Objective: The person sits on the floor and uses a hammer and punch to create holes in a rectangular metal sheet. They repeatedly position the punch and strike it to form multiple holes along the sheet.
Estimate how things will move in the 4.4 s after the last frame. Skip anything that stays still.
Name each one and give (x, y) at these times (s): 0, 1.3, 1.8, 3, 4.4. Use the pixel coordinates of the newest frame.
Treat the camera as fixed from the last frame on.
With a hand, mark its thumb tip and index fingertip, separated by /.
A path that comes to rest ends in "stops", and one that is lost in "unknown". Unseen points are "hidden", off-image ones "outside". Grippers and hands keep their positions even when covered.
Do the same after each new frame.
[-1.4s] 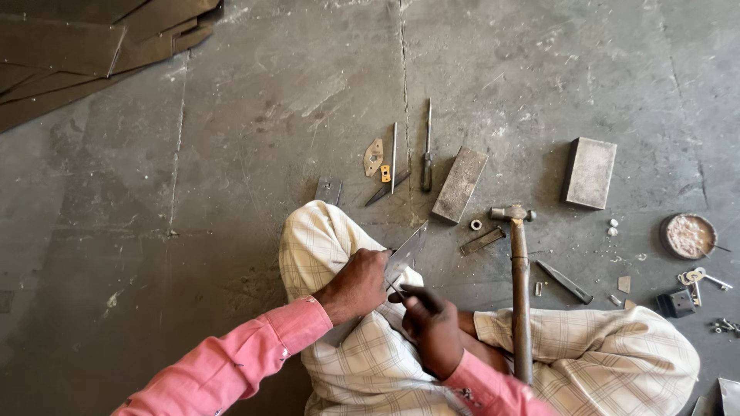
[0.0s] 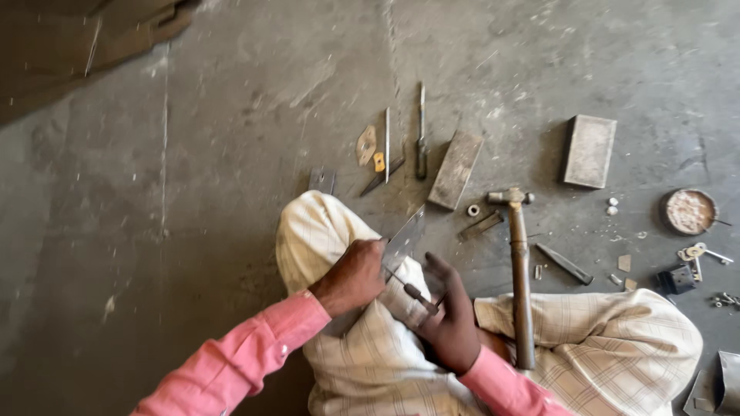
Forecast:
right hand: (402, 329)/(424, 280) (443, 283)/(442, 278) (447, 283)/(439, 273) (439, 296)/(438, 289) (441, 275)/(425, 280)

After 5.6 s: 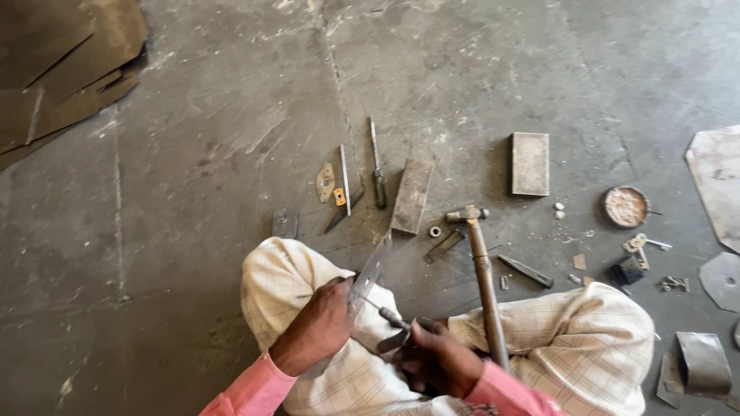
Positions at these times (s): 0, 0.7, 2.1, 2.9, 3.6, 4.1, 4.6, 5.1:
rectangular metal plate with holes: (360, 289) (352, 270) (392, 286) (391, 284) (390, 287) (346, 265) stops
T-handle tap wrench: (397, 321) (395, 298) (403, 320) (409, 328) (407, 332) (436, 322) (368, 317) (345, 306)
left hand: (353, 302)/(358, 287) (348, 276)/(347, 259) (373, 321)/(378, 287) (375, 320)/(378, 293) (375, 323)/(375, 290) (343, 284)/(342, 270) (324, 308)/(316, 287) (318, 303)/(321, 289)
right hand: (399, 336)/(393, 304) (414, 302)/(380, 291) (398, 329)/(409, 313) (397, 336)/(399, 312) (397, 334)/(396, 328) (414, 308)/(422, 292) (363, 329)/(353, 306) (348, 325)/(342, 304)

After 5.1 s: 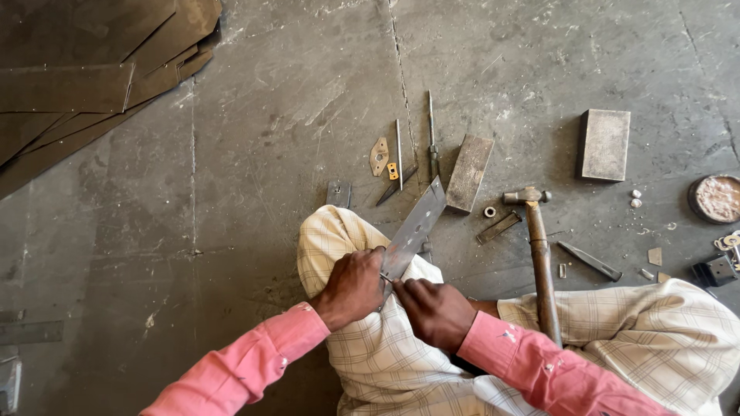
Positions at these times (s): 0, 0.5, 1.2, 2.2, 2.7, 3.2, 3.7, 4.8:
T-handle tap wrench: (399, 285) (398, 297) (399, 295) (412, 292) (411, 290) (403, 288) (396, 284) (419, 296)
left hand: (373, 280)/(376, 268) (377, 284)/(371, 268) (377, 284)/(374, 269) (380, 285)/(379, 269) (382, 286)/(381, 268) (386, 287)/(384, 268) stops
right hand: (400, 304)/(396, 284) (410, 307)/(406, 285) (410, 314)/(406, 289) (411, 281)/(423, 252) (394, 309)/(400, 280) (406, 325)/(404, 283) (404, 332)/(405, 288) (408, 311)/(425, 275)

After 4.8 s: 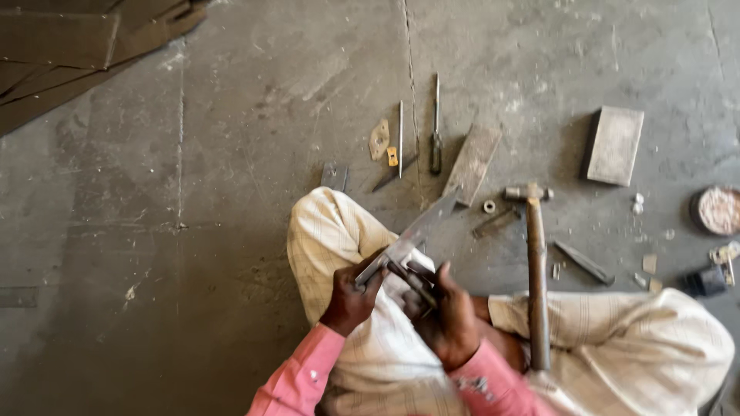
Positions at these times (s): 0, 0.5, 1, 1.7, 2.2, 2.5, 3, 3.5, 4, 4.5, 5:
rectangular metal plate with holes: (409, 238) (410, 239) (410, 235) (408, 240) (413, 235) (408, 231) (421, 238) (419, 236) (417, 237) (420, 230) (424, 236)
T-handle tap wrench: (414, 283) (412, 273) (408, 274) (402, 274) (427, 284) (437, 281) (445, 294) (445, 290) (444, 290) (445, 282) (449, 290)
left hand: (382, 272)/(383, 251) (388, 272)/(387, 251) (386, 273)/(387, 254) (385, 273)/(386, 254) (390, 272)/(389, 251) (393, 277)/(390, 258) (403, 283)/(404, 259) (404, 283)/(403, 259) (401, 280)/(400, 258) (405, 282)/(404, 258) (406, 281)/(407, 257)
right hand: (402, 299)/(421, 261) (399, 301)/(415, 260) (405, 316)/(405, 265) (408, 323)/(416, 270) (412, 307)/(440, 258) (436, 317)/(462, 275) (450, 295)/(461, 280) (451, 314)/(461, 286) (458, 312)/(463, 287) (463, 303)/(469, 283) (463, 297)/(468, 285)

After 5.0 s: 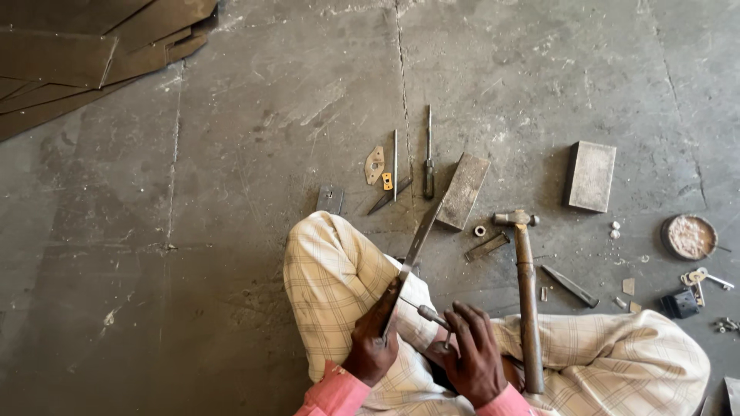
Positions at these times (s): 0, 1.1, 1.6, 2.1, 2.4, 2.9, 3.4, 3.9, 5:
rectangular metal plate with holes: (409, 263) (414, 257) (410, 260) (410, 256) (408, 257) (411, 254) (411, 262) (443, 283) (446, 281)
left hand: (392, 309)/(394, 285) (395, 309)/(400, 282) (391, 301)/(393, 278) (390, 296)/(391, 275) (388, 294)/(388, 274) (389, 295)/(391, 274) (391, 297)/(395, 276) (400, 329)/(418, 297) (400, 330)/(419, 300)
right hand: (448, 324)/(451, 312) (457, 314)/(453, 309) (434, 328)/(439, 288) (423, 341)/(437, 280) (429, 340)/(449, 276) (445, 318)/(420, 300) (441, 337)/(432, 324) (432, 351)/(429, 324) (429, 353)/(434, 328)

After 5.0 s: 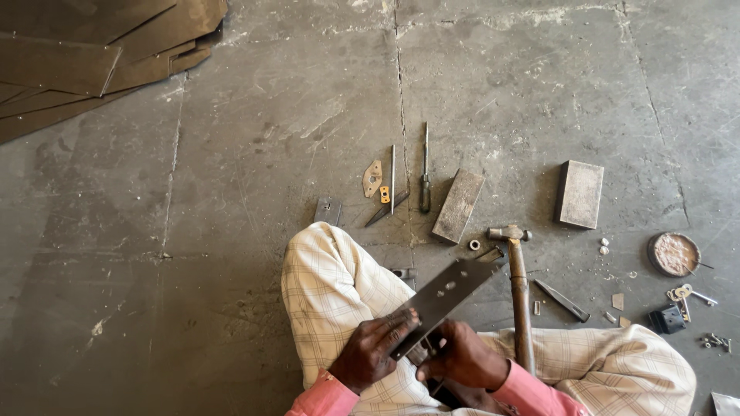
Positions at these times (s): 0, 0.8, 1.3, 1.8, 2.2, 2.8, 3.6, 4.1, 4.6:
rectangular metal plate with holes: (439, 300) (440, 303) (388, 268) (417, 304) (322, 295) (329, 304) (325, 318) (329, 317) (322, 323)
T-handle tap wrench: (430, 348) (433, 354) (432, 352) (489, 323) (461, 348) (383, 302) (383, 304) (380, 299) (383, 298)
left hand: (394, 349)/(413, 318) (393, 358)/(417, 328) (351, 291)/(360, 288) (321, 243)/(372, 248) (331, 270)/(319, 244) (340, 291)/(338, 261) (345, 282)/(345, 274) (345, 279)/(345, 277) (340, 278)/(339, 278)
right hand: (422, 373)/(427, 348) (424, 380)/(431, 352) (427, 343)/(422, 330) (472, 317)/(476, 308) (465, 325)/(442, 334) (376, 310)/(373, 291) (391, 307)/(387, 290) (373, 315)/(372, 288) (388, 326)/(386, 293)

